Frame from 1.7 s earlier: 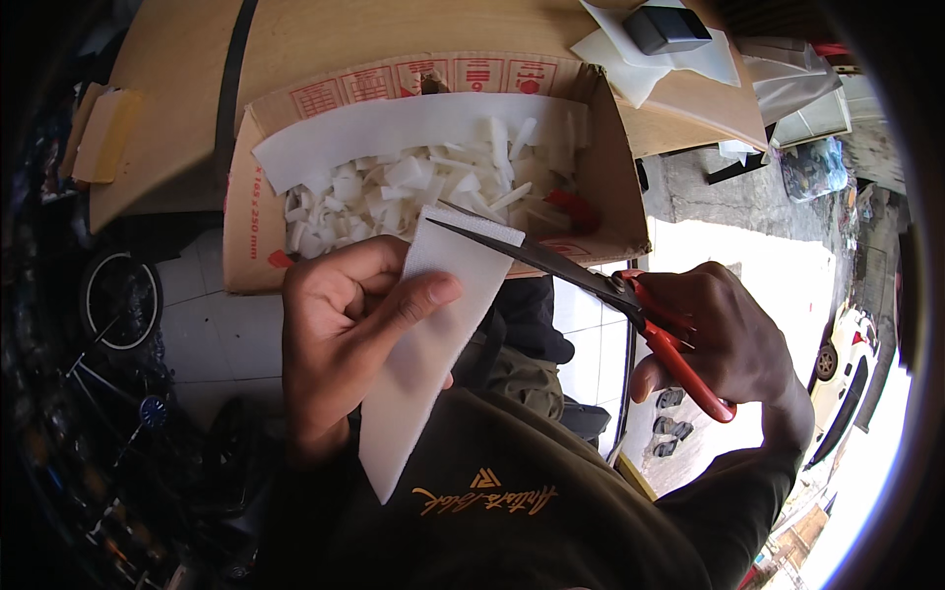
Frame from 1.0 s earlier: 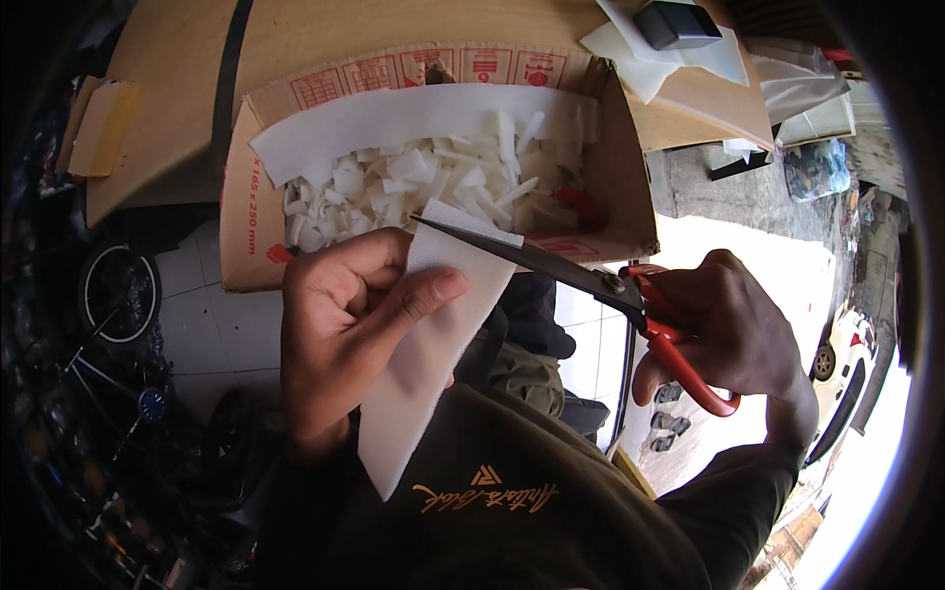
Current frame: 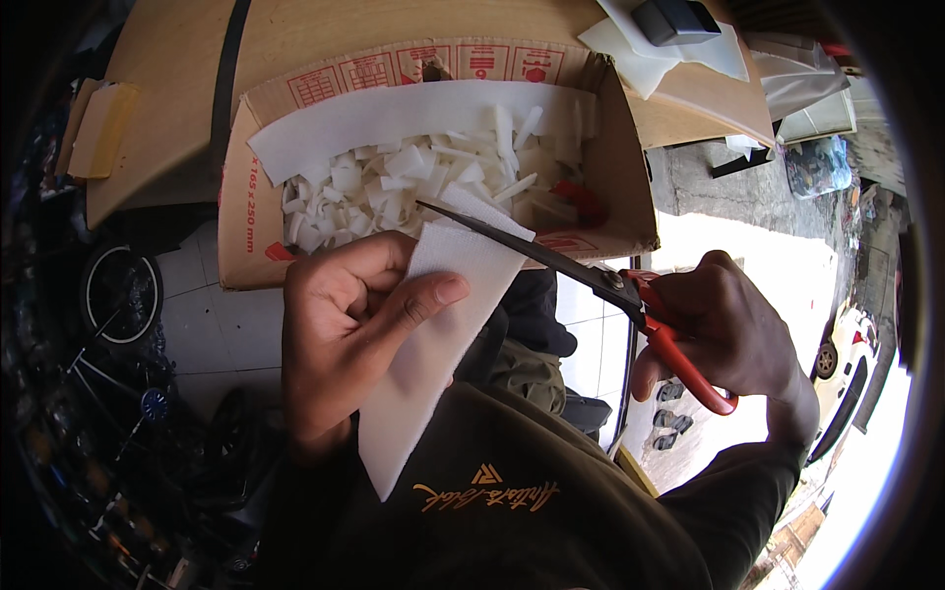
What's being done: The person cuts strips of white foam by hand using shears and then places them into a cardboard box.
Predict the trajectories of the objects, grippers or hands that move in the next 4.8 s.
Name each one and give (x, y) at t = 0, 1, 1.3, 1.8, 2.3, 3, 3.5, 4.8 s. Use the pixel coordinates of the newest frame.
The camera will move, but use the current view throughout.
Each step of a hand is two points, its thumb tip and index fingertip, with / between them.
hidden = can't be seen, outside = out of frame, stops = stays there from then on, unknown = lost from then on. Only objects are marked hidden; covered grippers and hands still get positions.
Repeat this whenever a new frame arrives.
red-handled shears: (619, 291) (651, 256) (637, 302) (628, 293) (629, 290) (645, 295) (644, 291) (643, 277)
right hand: (622, 389)/(672, 328) (638, 348)/(676, 321) (647, 428)/(675, 323) (638, 406)/(676, 324) (636, 402)/(687, 322) (661, 408)/(692, 314) (656, 405)/(694, 313) (645, 392)/(681, 309)

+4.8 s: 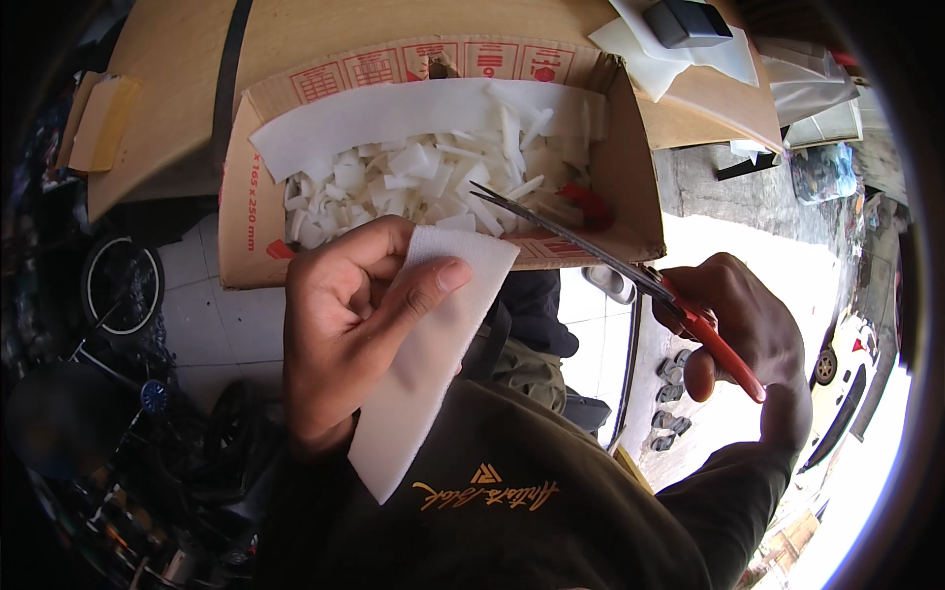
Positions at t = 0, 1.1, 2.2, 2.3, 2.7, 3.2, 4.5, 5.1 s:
red-handled shears: (647, 283) (638, 288) (638, 294) (637, 293) (631, 290) (644, 282) (635, 297) (624, 292)
white foam strip: (424, 351) (445, 326) (437, 333) (436, 335) (440, 340) (441, 342) (437, 337) (435, 349)
right hand: (645, 399)/(684, 316) (648, 409)/(695, 325) (662, 422)/(665, 305) (663, 422)/(664, 305) (652, 422)/(668, 312) (634, 383)/(689, 324) (633, 404)/(689, 331) (624, 389)/(686, 327)

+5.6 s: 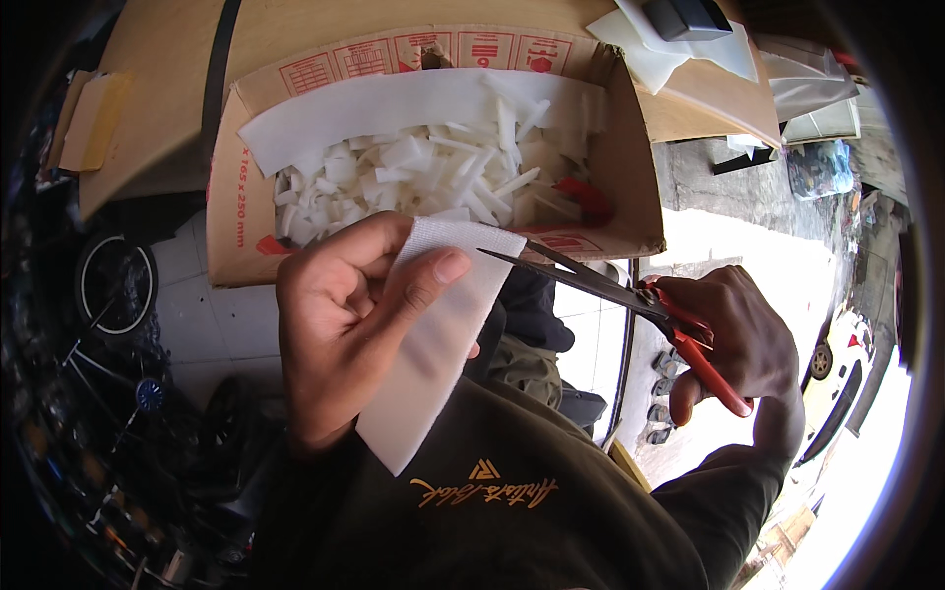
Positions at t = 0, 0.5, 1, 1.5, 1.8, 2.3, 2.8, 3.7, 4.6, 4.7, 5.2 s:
red-handled shears: (645, 305) (630, 298) (633, 286) (636, 288) (630, 291) (638, 290) (635, 292) (647, 272) (634, 297) stops
white foam strip: (436, 339) (435, 342) (443, 322) (444, 321) (438, 324) (435, 337) (437, 344) (438, 339) (445, 328) (446, 327) (441, 335)
left hand: (460, 251)/(462, 255) (468, 259)/(468, 250) (457, 256)/(462, 252) (457, 254)/(464, 256) (455, 261)/(459, 260) (463, 264)/(465, 269) (468, 272)/(469, 277) (462, 272)/(465, 274) (462, 253)/(467, 256) (464, 255)/(471, 256) (461, 265)/(469, 254)
right hand: (653, 430)/(681, 324) (643, 414)/(674, 321) (629, 373)/(688, 327) (632, 382)/(684, 328) (636, 409)/(676, 318) (668, 435)/(663, 298) (671, 429)/(660, 291) (640, 377)/(697, 316) (648, 427)/(678, 320) (649, 418)/(690, 330) (671, 439)/(668, 304)

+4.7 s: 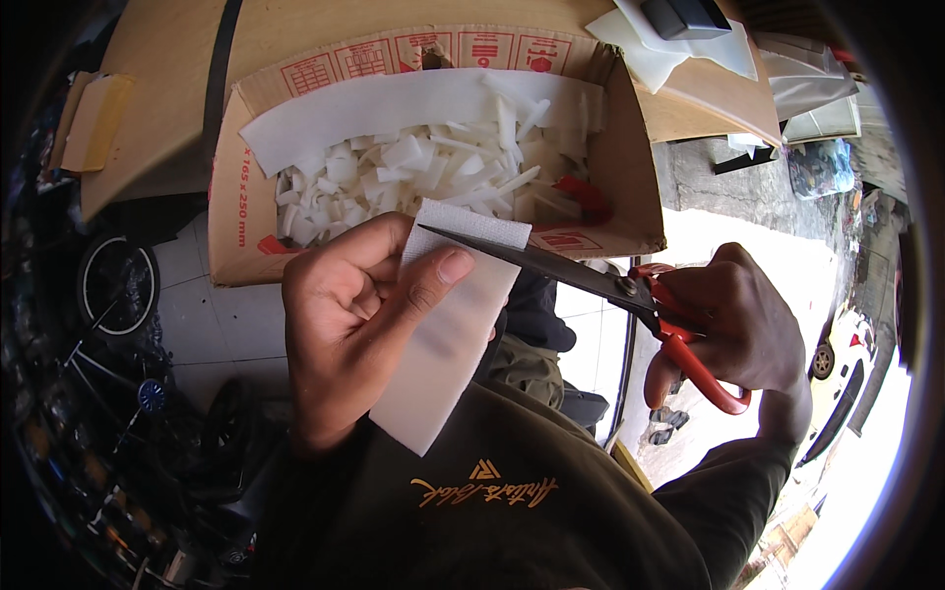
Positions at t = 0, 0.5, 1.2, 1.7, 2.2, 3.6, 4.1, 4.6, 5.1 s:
red-handled shears: (633, 294) (634, 301) (628, 298) (621, 294) (622, 279) (632, 290) (628, 291) (623, 278) (637, 295)
white foam strip: (444, 324) (439, 332) (441, 337) (441, 336) (441, 324) (445, 318) (452, 317) (443, 308) (444, 301)
left hand: (462, 253)/(469, 254) (459, 262)/(466, 252) (471, 266)/(476, 263) (477, 268)/(478, 268) (461, 263)/(468, 257) (451, 247)/(458, 242) (460, 261)/(453, 279) (450, 252)/(461, 253) (444, 239)/(458, 237)
right hand: (649, 415)/(688, 327) (671, 435)/(666, 300) (640, 419)/(672, 315) (629, 401)/(666, 316) (618, 370)/(677, 318) (634, 384)/(692, 320) (625, 404)/(697, 328) (621, 368)/(684, 320) (643, 423)/(686, 327)

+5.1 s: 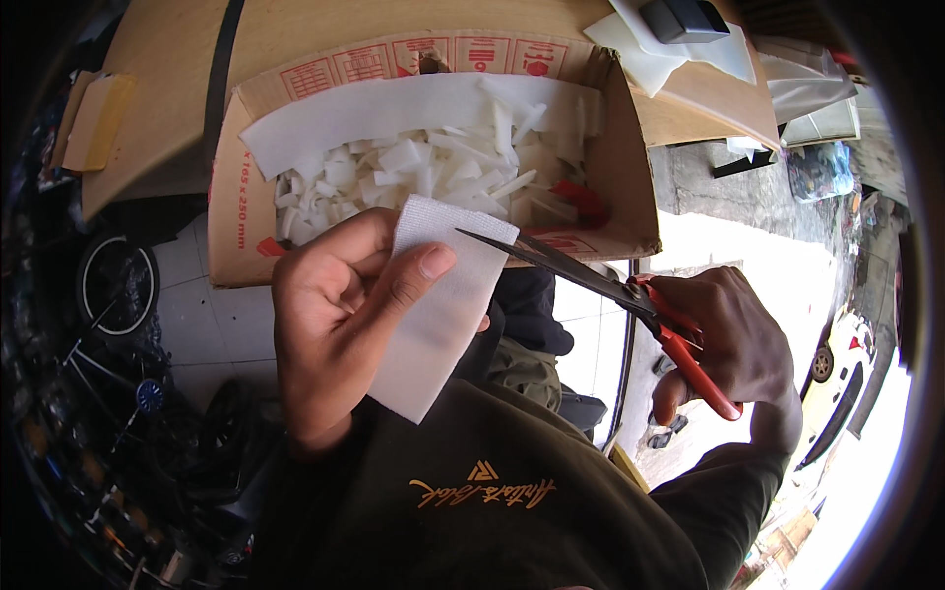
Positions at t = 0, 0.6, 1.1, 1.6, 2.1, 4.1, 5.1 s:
white foam strip: (439, 305) (441, 309) (441, 310) (445, 315) (437, 335) (442, 313) (441, 317)
left hand: (438, 244)/(453, 241) (450, 249)/(460, 241) (446, 254)/(454, 243) (451, 254)/(455, 251) (452, 253)/(456, 251) (451, 260)/(451, 254) (449, 258)/(455, 262)
right hand: (639, 427)/(683, 331) (614, 401)/(690, 331) (643, 454)/(658, 322) (640, 432)/(682, 339) (616, 376)/(683, 332) (635, 418)/(670, 320) (653, 430)/(643, 285)

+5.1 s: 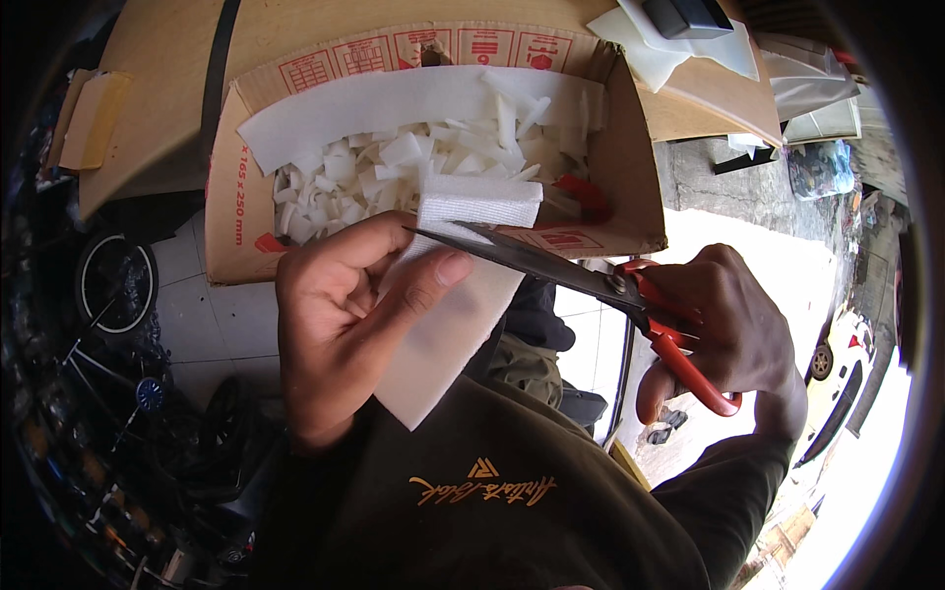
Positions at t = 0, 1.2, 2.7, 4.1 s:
red-handled shears: (623, 294) (651, 305) (631, 300) (637, 299)
left hand: (457, 256)/(462, 259) (451, 248)/(452, 229) (465, 276)/(463, 245) (448, 241)/(441, 226)
right hand: (657, 433)/(651, 286) (672, 454)/(670, 300) (661, 443)/(657, 292) (649, 441)/(676, 302)

